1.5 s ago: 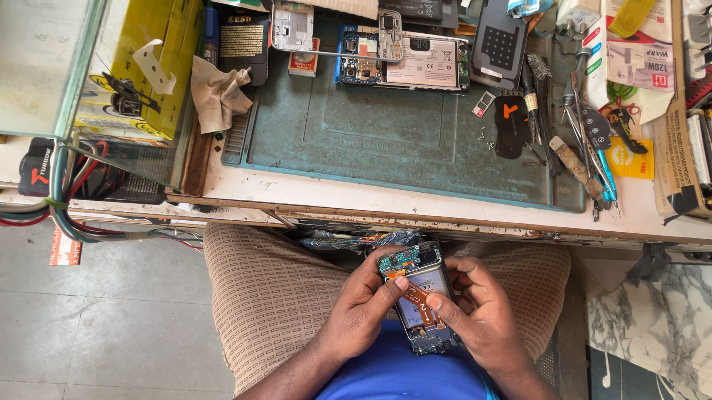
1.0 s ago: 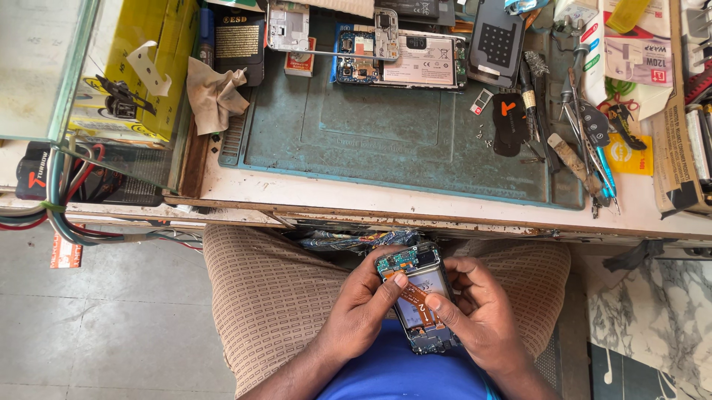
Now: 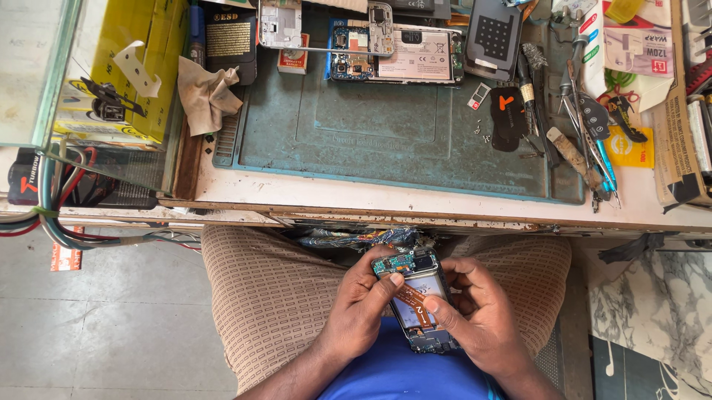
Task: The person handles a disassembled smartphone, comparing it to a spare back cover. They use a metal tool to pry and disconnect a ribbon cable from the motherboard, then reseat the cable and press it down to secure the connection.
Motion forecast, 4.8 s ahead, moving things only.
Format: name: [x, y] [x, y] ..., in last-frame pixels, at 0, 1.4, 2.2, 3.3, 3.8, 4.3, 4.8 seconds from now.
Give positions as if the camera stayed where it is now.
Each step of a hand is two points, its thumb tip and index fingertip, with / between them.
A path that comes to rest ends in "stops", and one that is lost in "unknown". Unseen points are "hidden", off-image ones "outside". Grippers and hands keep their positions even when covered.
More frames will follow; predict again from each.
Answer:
opened smartphone with orange ribbon cables: [418, 302] [406, 276] [426, 315] [431, 314] [431, 311] [424, 311] [423, 299]
left hand: [398, 276]/[405, 261] [367, 263]/[374, 241] [414, 324]/[410, 306] [433, 314]/[422, 306] [433, 313]/[422, 299] [423, 299]/[415, 293] [421, 291]/[417, 287]
right hand: [432, 302]/[437, 268] [437, 306]/[431, 280] [451, 306]/[450, 268] [449, 308]/[450, 283] [446, 304]/[448, 281] [454, 295]/[447, 266] [452, 297]/[444, 270]

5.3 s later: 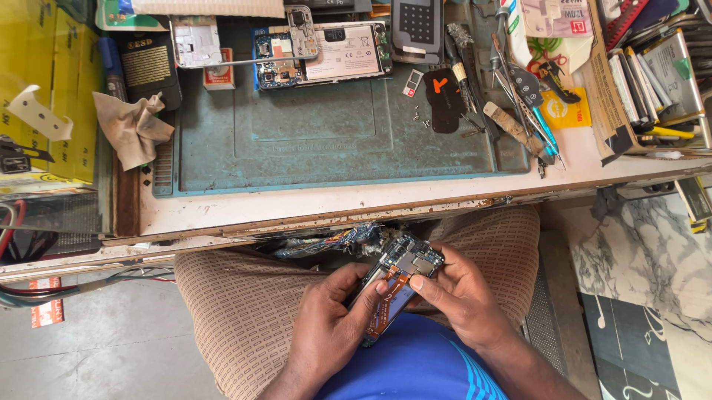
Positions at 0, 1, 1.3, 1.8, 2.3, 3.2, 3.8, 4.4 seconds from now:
opened smartphone with orange ribbon cables: [390, 290] [391, 294] [389, 289] [390, 330] [382, 304] [356, 317] [353, 322] [360, 321]
metal tweezers: [514, 99] [514, 99] [514, 99] [514, 99] [514, 99] [514, 99] [526, 101] [711, 76]
left hand: [383, 285]/[382, 280] [364, 268]/[370, 262] [364, 264]/[366, 270] [350, 363]/[398, 264] [360, 334]/[385, 235] [362, 310]/[352, 228] [330, 282]/[385, 273] [334, 281]/[383, 317]
right hand: [417, 280]/[407, 256] [407, 288]/[392, 271] [403, 287]/[390, 272] [410, 321]/[373, 268] [396, 283]/[371, 270] [553, 162]/[555, 144] [543, 127]/[563, 119] [681, 108]/[685, 69]

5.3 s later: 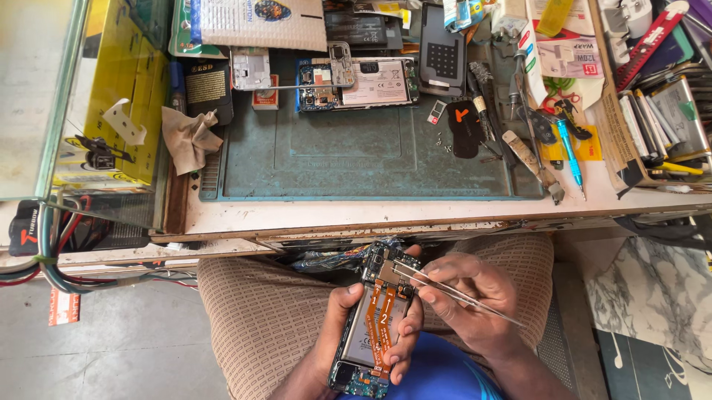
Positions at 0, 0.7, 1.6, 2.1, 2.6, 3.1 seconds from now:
metal tweezers: [456, 293] [435, 303] stops
left hand: [357, 280]/[413, 256] [356, 284]/[416, 301] [359, 285]/[414, 308] [360, 285]/[418, 307] [360, 285]/[416, 310] [361, 285]/[416, 313]
right hand: [428, 295]/[434, 279] [409, 302]/[412, 290] [407, 307]/[414, 297] stops

